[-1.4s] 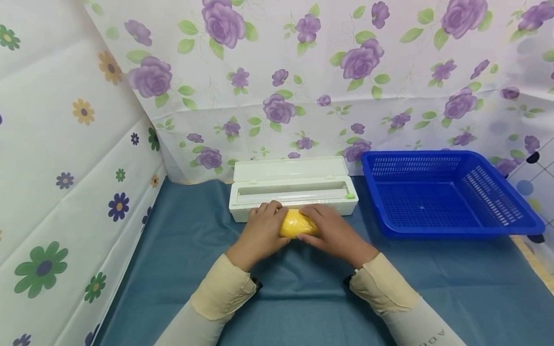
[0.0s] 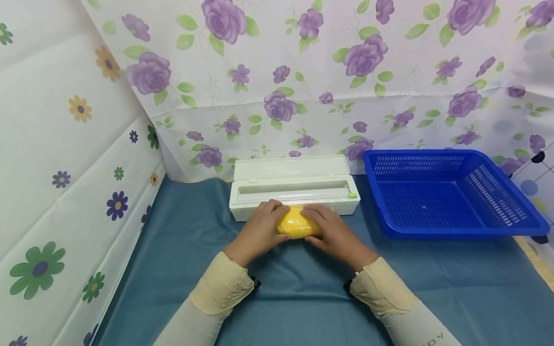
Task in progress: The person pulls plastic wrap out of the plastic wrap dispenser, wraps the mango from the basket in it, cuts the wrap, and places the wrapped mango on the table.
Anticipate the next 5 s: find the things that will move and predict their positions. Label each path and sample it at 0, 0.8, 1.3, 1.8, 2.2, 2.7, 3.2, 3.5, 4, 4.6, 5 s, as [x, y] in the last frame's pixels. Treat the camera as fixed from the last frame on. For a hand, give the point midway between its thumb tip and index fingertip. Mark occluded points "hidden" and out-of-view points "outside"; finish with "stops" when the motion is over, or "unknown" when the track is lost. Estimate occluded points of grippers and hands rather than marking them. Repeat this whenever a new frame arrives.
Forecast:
clear plastic wrap sheet: [296, 216] [297, 218] [300, 218] [306, 222] [313, 225] [294, 225] stops
left hand: [286, 222] [286, 224] [288, 218] [298, 211] [317, 206] [336, 199] [348, 196] stops
right hand: [300, 224] [299, 226] [305, 216] [324, 198] [337, 192] [342, 189] [346, 189] stops

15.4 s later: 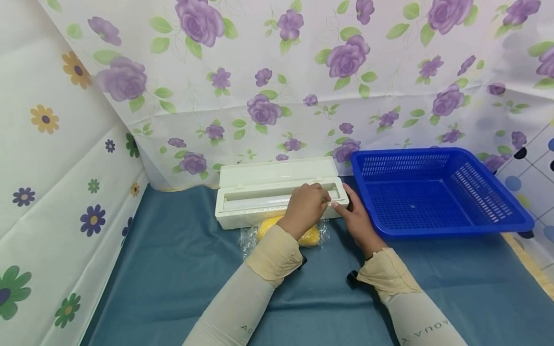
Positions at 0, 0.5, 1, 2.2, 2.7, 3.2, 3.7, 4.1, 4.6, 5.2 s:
left hand: [324, 200] [323, 199] [322, 200] [319, 201] [316, 200] [315, 200] stops

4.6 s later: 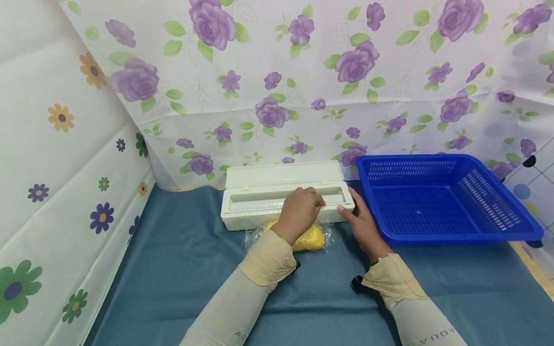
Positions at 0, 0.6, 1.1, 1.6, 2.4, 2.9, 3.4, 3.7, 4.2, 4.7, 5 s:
left hand: [319, 204] [317, 204] [315, 205] [313, 205] [310, 205] [309, 205] [307, 205] stops

